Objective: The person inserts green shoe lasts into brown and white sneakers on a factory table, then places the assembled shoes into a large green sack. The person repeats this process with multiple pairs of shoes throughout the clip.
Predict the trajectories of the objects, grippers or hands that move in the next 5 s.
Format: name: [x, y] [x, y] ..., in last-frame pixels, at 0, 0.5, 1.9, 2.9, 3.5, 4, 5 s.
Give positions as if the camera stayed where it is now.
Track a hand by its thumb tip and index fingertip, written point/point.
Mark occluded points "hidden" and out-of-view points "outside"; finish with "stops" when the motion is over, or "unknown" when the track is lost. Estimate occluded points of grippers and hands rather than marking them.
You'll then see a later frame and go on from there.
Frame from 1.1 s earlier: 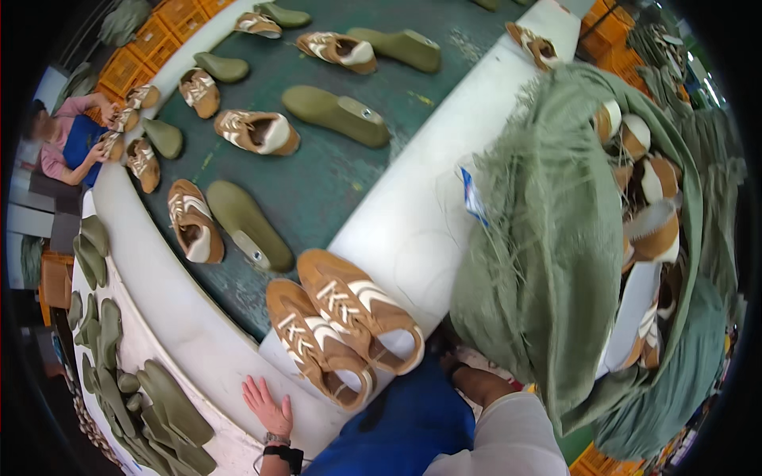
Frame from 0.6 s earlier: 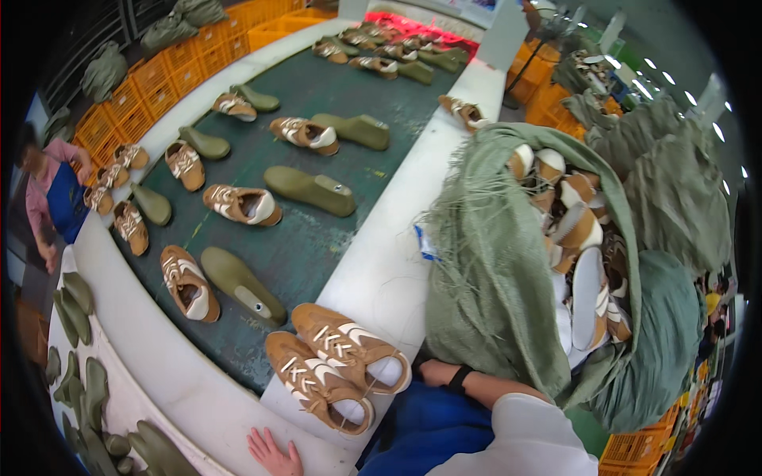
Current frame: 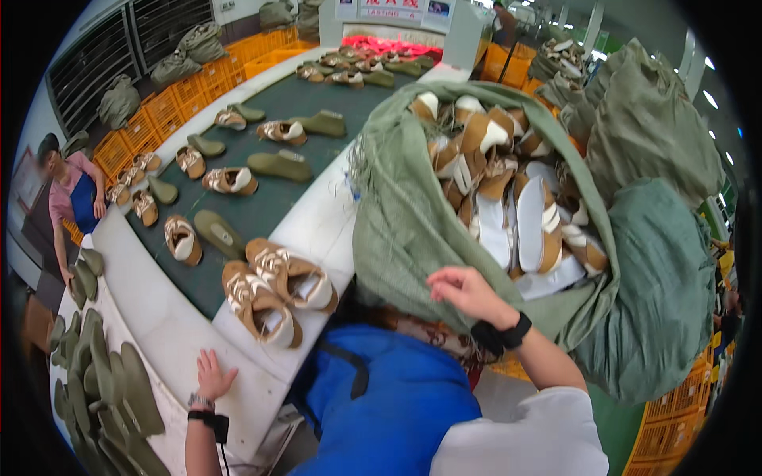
brown and white sneaker: hidden hidden [377, 153] [245, 340] [242, 329] stops
brown and white sneaker: hidden hidden hidden hidden [495, 171] [503, 170] [246, 306]
left hand: [236, 374]/[209, 351] [259, 422]/[227, 371] [262, 368]/[245, 333] [264, 367]/[266, 369] [239, 363]/[233, 362] [251, 357]/[244, 350] [221, 368]/[254, 344]
right hand: [432, 288]/[424, 285] [386, 247]/[380, 247] [382, 178]/[368, 159] [323, 279]/[314, 270] [521, 173]/[523, 168] [506, 177]/[505, 170] [216, 214]/[229, 221]

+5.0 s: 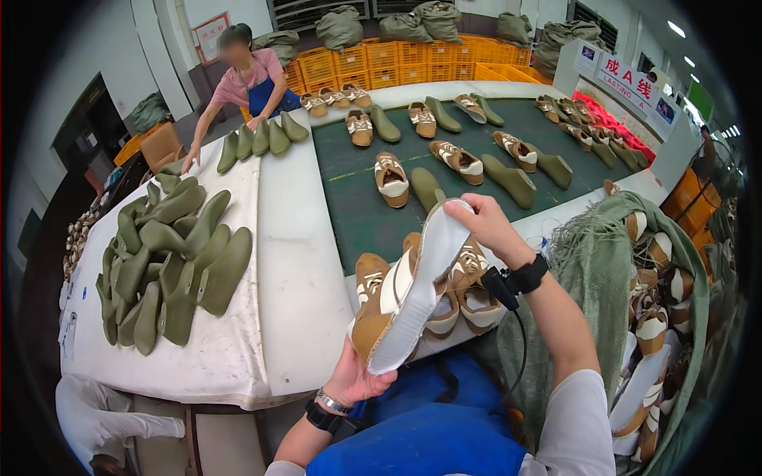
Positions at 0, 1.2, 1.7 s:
brown and white sneaker: [407, 292] [240, 177] [240, 177]
green shoe last: [226, 271] [233, 265] [256, 285]
left hand: [343, 324]/[395, 330] [235, 260]/[219, 246] [249, 300]/[237, 287]
right hand: [446, 205]/[450, 217] [488, 271]/[483, 265] [471, 286]/[467, 284]

